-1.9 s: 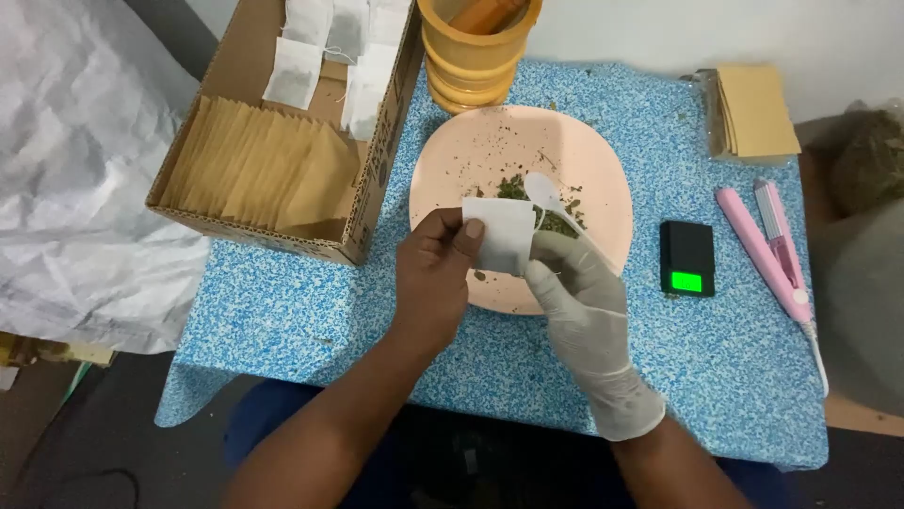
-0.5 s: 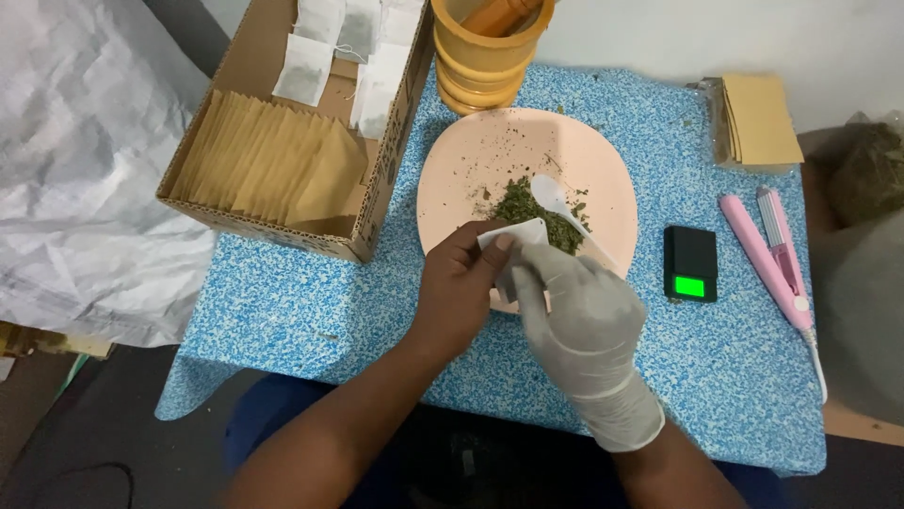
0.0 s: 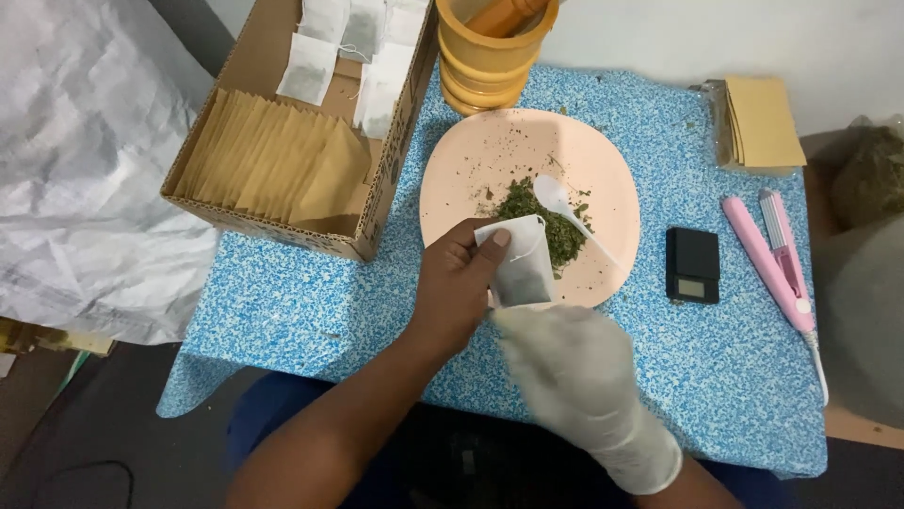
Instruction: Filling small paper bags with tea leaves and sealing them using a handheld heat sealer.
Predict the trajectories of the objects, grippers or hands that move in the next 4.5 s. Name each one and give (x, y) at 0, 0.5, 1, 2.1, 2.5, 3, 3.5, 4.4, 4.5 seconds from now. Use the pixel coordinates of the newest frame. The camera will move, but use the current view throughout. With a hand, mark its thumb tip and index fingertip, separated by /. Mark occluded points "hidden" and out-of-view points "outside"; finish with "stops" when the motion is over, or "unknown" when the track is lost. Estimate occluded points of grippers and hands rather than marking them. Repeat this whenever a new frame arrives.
white paper tea bag: (518, 260) (537, 284) (522, 270) (497, 257) (499, 258) (498, 258) (524, 273) (560, 284) (583, 276)
left hand: (503, 235)/(514, 230) (525, 254)/(538, 242) (521, 267)/(515, 239) (506, 256)/(501, 235) (508, 258)/(503, 237) (507, 257)/(501, 236) (534, 273)/(528, 252) (566, 285)/(552, 256) (555, 279)/(545, 240)
right hand: (513, 341)/(496, 321) (560, 268)/(585, 230) (659, 256)/(676, 226) (728, 298)/(722, 270) (716, 295)/(731, 267) (663, 296)/(742, 237) (677, 297)/(696, 270) (588, 312)/(590, 300) (613, 302)/(615, 289)

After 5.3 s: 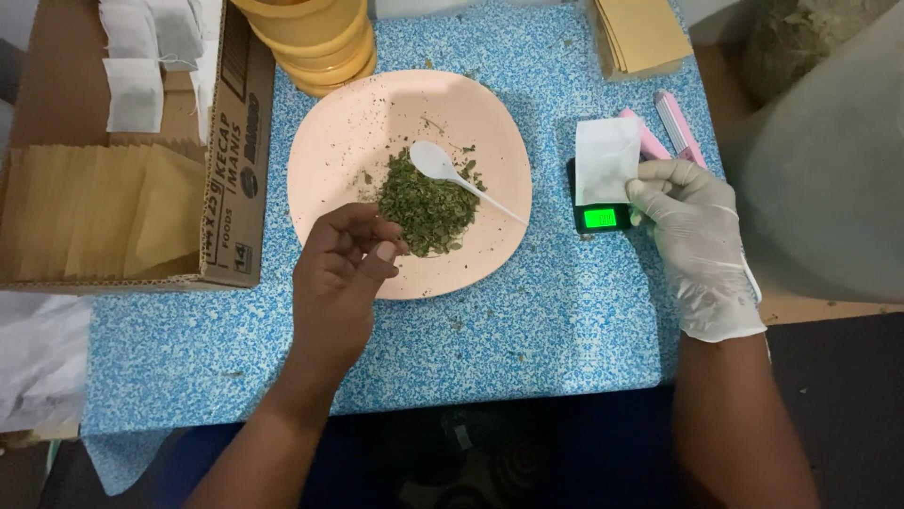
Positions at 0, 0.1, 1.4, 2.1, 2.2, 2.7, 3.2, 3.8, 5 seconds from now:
right hand: (626, 186)/(632, 175) (625, 186)/(631, 176) (662, 169)/(652, 159) (664, 168)/(653, 159) (663, 169)/(653, 160) (665, 168)/(652, 158) (664, 167)/(652, 159) (632, 175)/(634, 170) (639, 176)/(644, 152)

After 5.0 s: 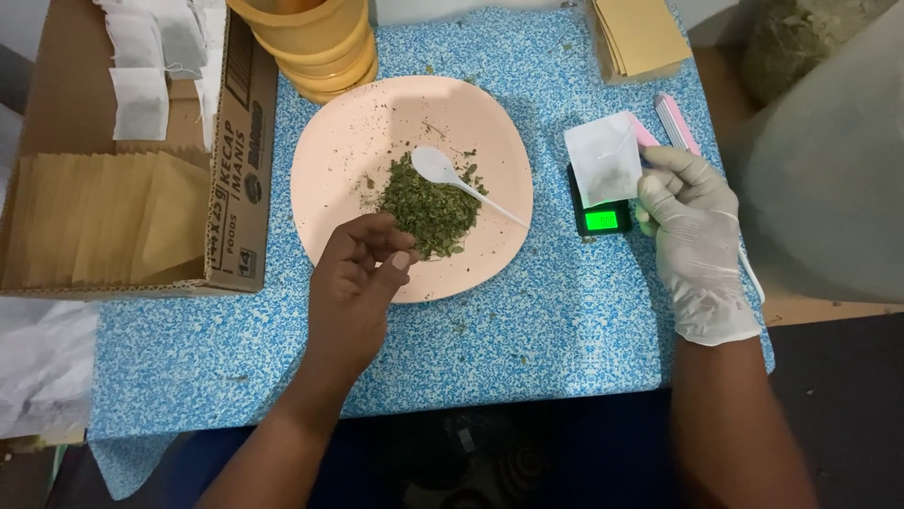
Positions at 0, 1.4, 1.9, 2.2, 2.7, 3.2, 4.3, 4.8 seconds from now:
white paper tea bag: (605, 158) (572, 179) (451, 273) (417, 253) (410, 251) (410, 250) (438, 270) (442, 271)
left hand: (404, 256)/(395, 223) (416, 265)/(413, 230) (437, 282)/(440, 261) (401, 260)/(406, 244) (405, 257)/(405, 240) (406, 259)/(405, 239) (431, 273)/(433, 253) (434, 274)/(438, 256)
right hand: (639, 179)/(644, 155) (613, 197)/(620, 171) (495, 285)/(492, 261) (622, 211)/(610, 191) (647, 221)/(629, 203) (644, 222)/(626, 210) (477, 287)/(481, 269) (473, 287)/(476, 270)

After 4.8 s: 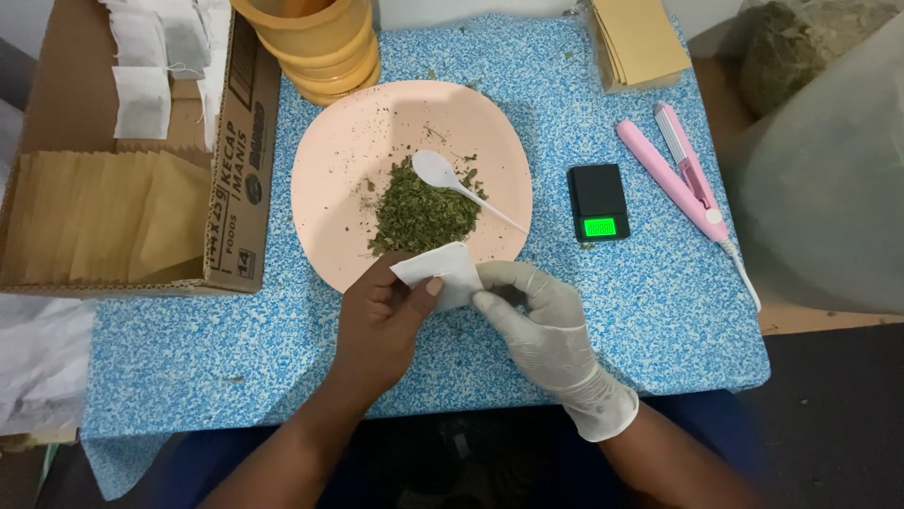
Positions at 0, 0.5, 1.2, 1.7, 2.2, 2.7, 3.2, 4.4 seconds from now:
white paper tea bag: (441, 276) (513, 214) (626, 152) (625, 153) (605, 174) stops
left hand: (432, 279)/(437, 261) (419, 274)/(421, 250) (401, 261)/(402, 241) (402, 261)/(404, 243) (404, 261)/(406, 247) (404, 263)/(406, 249) (404, 262)/(406, 247) (398, 262)/(401, 242)
right hand: (471, 293)/(474, 275) (538, 244)/(545, 221) (641, 187)/(650, 167) (639, 187)/(645, 169) (623, 200)/(626, 184) (632, 190)/(643, 177) (656, 189)/(653, 172) (624, 186)/(638, 172)

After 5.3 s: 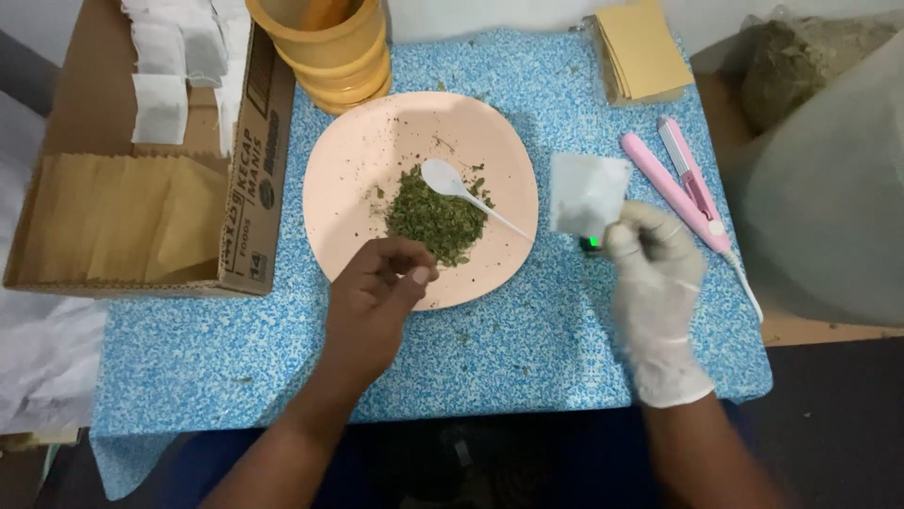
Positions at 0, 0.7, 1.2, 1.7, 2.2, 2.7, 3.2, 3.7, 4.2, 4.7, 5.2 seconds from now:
white paper tea bag: (588, 195) (404, 244) (413, 262) (436, 275) (444, 293) (446, 299) (447, 300) (444, 298) (446, 294) stops
pink handheld heat sealer: (681, 185) (681, 185) (680, 184) (566, 251) (511, 289) stops
left hand: (416, 270)/(422, 252) (397, 250)/(400, 246) (393, 250)/(369, 278) (420, 265)/(417, 281) (439, 287)/(448, 279) (445, 294)/(451, 278) (445, 294)/(442, 299) (445, 296)/(444, 287) (443, 293)/(448, 276) (447, 294)/(444, 280) (450, 297)/(447, 285)
right hand: (600, 221)/(609, 204) (639, 200)/(643, 168) (675, 201)/(679, 185) (557, 273)/(568, 207) (517, 315)/(523, 254) (516, 314)/(521, 263) stops

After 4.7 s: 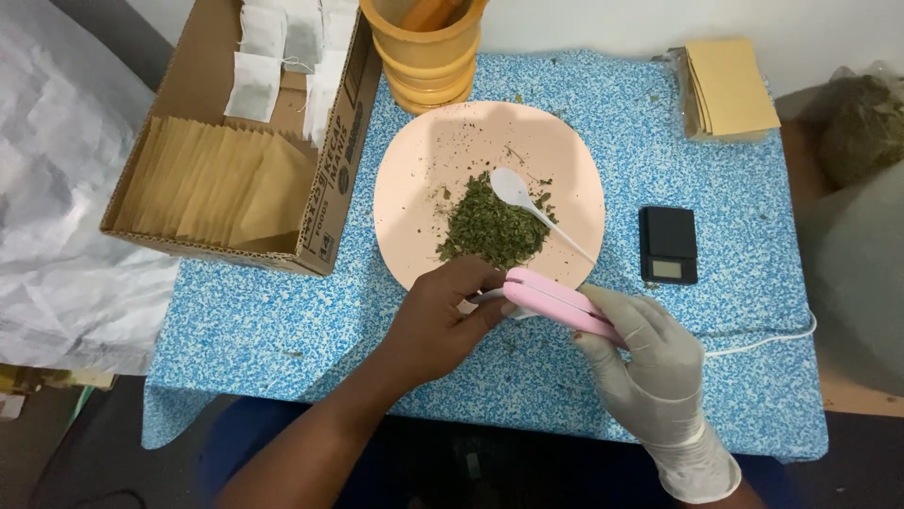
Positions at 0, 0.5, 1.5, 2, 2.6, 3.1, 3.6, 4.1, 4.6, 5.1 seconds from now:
white paper tea bag: (513, 304) (513, 304) (513, 302) (511, 273) (510, 244) (501, 242) (492, 249) (492, 256) (487, 260) (486, 262)
pink handheld heat sealer: (576, 311) (578, 311) (578, 309) (573, 274) (568, 250) (557, 248) (551, 259) (546, 260) stops
left hand: (509, 304)/(508, 289) (513, 308)/(509, 295) (509, 308)/(505, 293) (499, 286)/(499, 267) (461, 246)/(462, 221) (465, 234)/(465, 203) (479, 251)/(476, 216) (481, 259)/(484, 231) (494, 278)/(493, 241) (494, 280)/(489, 240)
right hand: (577, 329)/(588, 290) (579, 331)/(590, 290) (577, 329)/(588, 289) (571, 288)/(591, 247) (561, 262)/(583, 228) (558, 268)/(581, 227) (547, 273)/(569, 235) (544, 277)/(566, 236) (544, 283)/(564, 241) (542, 285)/(564, 241)

